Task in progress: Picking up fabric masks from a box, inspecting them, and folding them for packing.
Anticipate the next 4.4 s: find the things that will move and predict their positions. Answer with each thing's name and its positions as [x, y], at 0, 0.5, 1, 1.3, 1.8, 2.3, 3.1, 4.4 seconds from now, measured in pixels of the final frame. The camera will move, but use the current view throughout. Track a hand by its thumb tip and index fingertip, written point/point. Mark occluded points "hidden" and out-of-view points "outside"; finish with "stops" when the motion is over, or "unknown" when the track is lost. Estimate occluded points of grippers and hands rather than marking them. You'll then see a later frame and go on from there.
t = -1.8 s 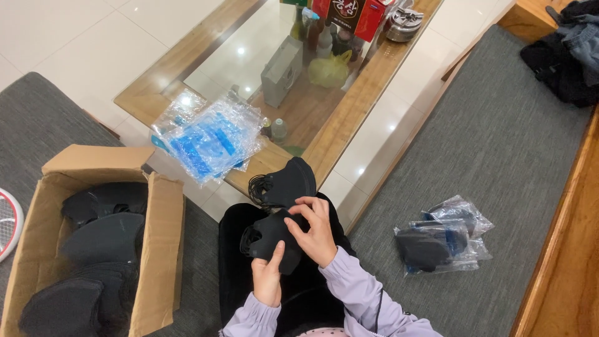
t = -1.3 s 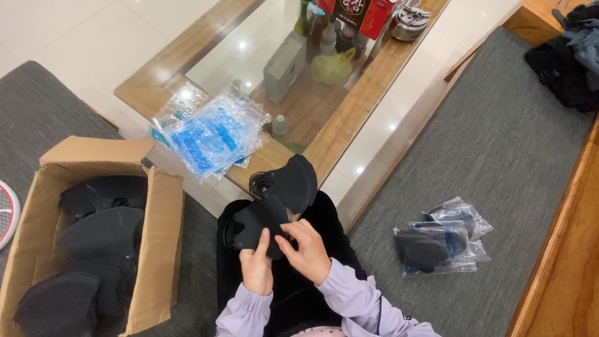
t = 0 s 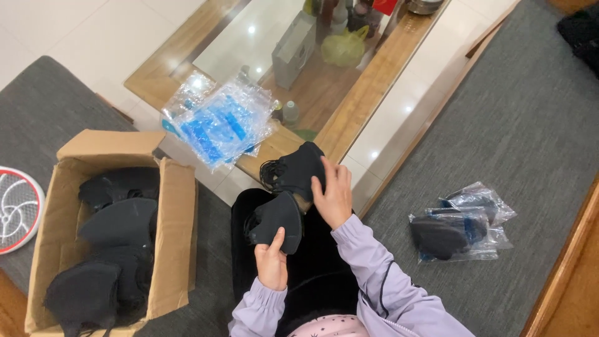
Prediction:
black fabric mask: hidden hidden hidden hidden [282, 225] [273, 220] [299, 169] [299, 169]
right hand: [315, 180]/[323, 158] [302, 183]/[305, 159] [302, 184]/[304, 161] [301, 186]/[300, 167] [292, 211]/[291, 206] [290, 224]/[291, 205] [315, 176]/[320, 167] [312, 179]/[316, 163]

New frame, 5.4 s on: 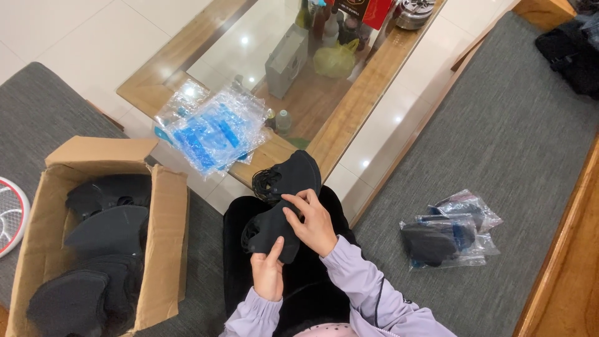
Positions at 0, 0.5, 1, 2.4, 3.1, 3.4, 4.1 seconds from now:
small bunch of black fabric masks: [271, 238] [271, 240] [258, 233] [257, 231] [261, 231] [262, 232] [267, 236]
black fabric mask: [273, 231] [271, 230] [261, 226] [290, 179] stops
left hand: [280, 241]/[281, 235] [280, 242]/[281, 234] [268, 240]/[268, 229] [263, 243]/[263, 242] [266, 242]/[266, 230] [267, 242]/[267, 230] [274, 243]/[276, 234]
right hand: [287, 212]/[284, 199] [285, 216]/[283, 210] [280, 238]/[280, 228] [305, 189]/[310, 172] [305, 189]/[308, 171] [304, 189]/[308, 172] [284, 213]/[280, 200]

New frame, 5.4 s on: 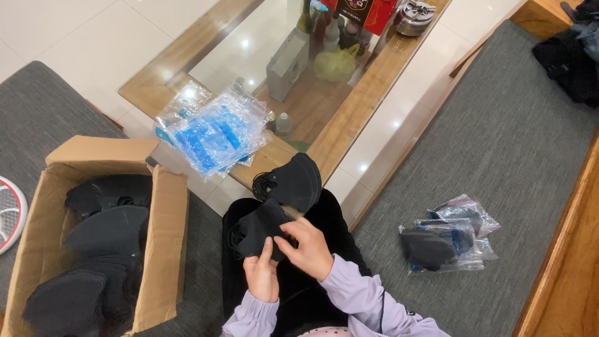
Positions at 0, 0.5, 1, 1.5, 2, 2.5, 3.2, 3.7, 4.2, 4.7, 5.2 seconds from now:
black fabric mask: [263, 227] [265, 225] [292, 181] [293, 181] [292, 180] [294, 179] [294, 179] [294, 179] hidden hidden hidden
black fabric mask: hidden hidden hidden hidden hidden [262, 228] [262, 226] [261, 221] [286, 183] [290, 181] [291, 180]
left hand: [267, 241]/[272, 236] [274, 244]/[274, 235] [260, 243]/[266, 237] [263, 244]/[272, 238] [266, 243]/[272, 259] [270, 242]/[274, 235] [271, 243]/[274, 238] [269, 243]/[273, 236] [261, 245]/[268, 249] [265, 245]/[270, 254] [270, 244]/[276, 237]
right hand: [279, 241]/[282, 231] [289, 219]/[287, 213] [304, 189]/[310, 180] [305, 191]/[306, 176] [304, 190]/[306, 175] [285, 223]/[283, 216] [279, 238]/[278, 228] [287, 216]/[286, 210] [304, 187]/[306, 179] [306, 189]/[309, 173] [305, 188]/[308, 174]

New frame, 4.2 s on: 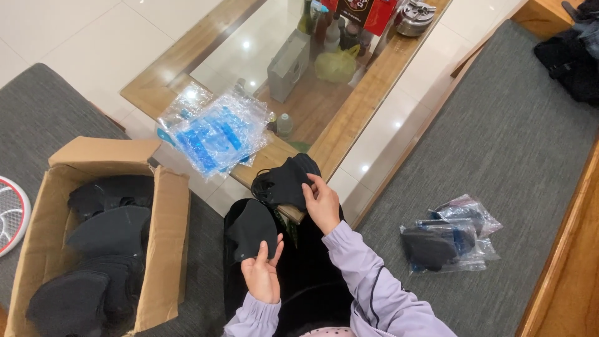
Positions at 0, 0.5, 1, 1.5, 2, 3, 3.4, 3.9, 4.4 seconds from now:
black fabric mask: hidden hidden hidden hidden [261, 227] [261, 225] [288, 181] stops
left hand: [263, 244]/[269, 248] [266, 244]/[271, 253] [272, 243]/[277, 236] [273, 242]/[274, 232] [270, 242]/[269, 263] [274, 244]/[277, 234] [259, 244]/[261, 250] [264, 245]/[260, 256] [271, 242]/[270, 233]
right hand: [305, 187]/[308, 179] [308, 188]/[310, 173] [306, 187]/[309, 173] [303, 197]/[302, 189] [281, 232]/[278, 220] [286, 221]/[281, 212] [305, 187]/[309, 181] [308, 188]/[314, 171] [306, 189]/[310, 175]

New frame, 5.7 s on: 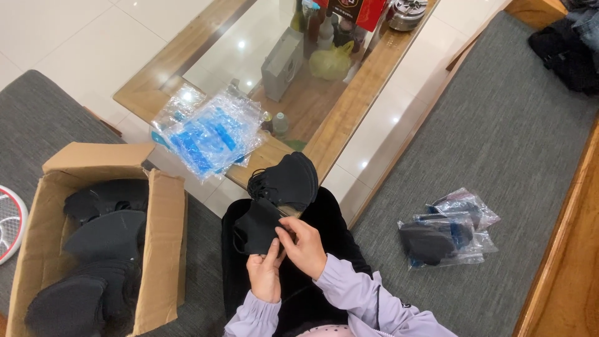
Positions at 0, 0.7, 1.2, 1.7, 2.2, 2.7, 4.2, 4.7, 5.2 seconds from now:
small bunch of black fabric masks: [257, 230] [242, 234] [245, 222] [250, 218] [259, 215] [263, 217] hidden hidden hidden
black fabric mask: [260, 225] [287, 182] [286, 181] [286, 180] [287, 176] [286, 176] hidden hidden hidden
left hand: [274, 243]/[274, 233] [253, 245]/[254, 234] [254, 238]/[253, 246] [260, 234]/[256, 245] [266, 232]/[269, 222] [267, 230]/[271, 222] [261, 229]/[253, 215] [263, 228]/[258, 214] [270, 204]/[254, 183]
right hand: [280, 233]/[280, 222] [306, 187]/[308, 181] [305, 189]/[309, 174] [301, 189]/[301, 173] [300, 186]/[300, 169] [298, 187]/[299, 171] [298, 194]/[304, 173] [295, 193]/[312, 167] [290, 196]/[304, 182]

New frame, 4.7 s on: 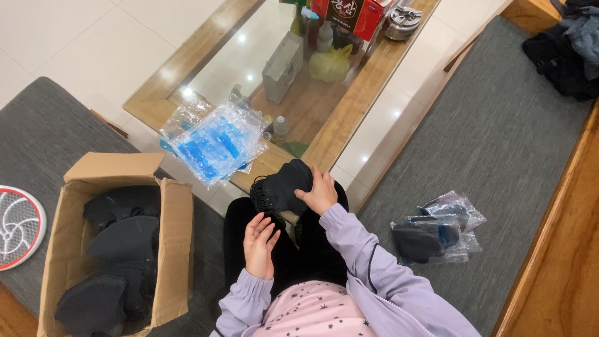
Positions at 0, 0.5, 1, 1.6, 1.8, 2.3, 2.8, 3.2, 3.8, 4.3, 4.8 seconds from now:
stack of black fabric masks: [284, 187] [284, 187] [279, 189] [281, 194] [282, 193] [282, 193] [282, 193] [283, 193] [282, 194] [281, 191] [280, 202]
left hand: [269, 228]/[263, 214] [274, 206]/[259, 185] [283, 201]/[276, 172] [283, 206]/[282, 176] [277, 201]/[285, 178] [280, 210]/[290, 178] [278, 214]/[284, 176] [280, 212]/[288, 182] [278, 214]/[287, 181] [286, 205]/[276, 176] [249, 190]/[265, 191]
right hand: [297, 192]/[314, 167] [292, 196]/[306, 182] [285, 202]/[293, 183] [292, 207]/[291, 187] [292, 205]/[291, 186] [294, 205]/[290, 187] [294, 204]/[291, 186] [296, 205]/[293, 183] [294, 206]/[292, 188] [292, 204]/[293, 188] [290, 207]/[286, 195]

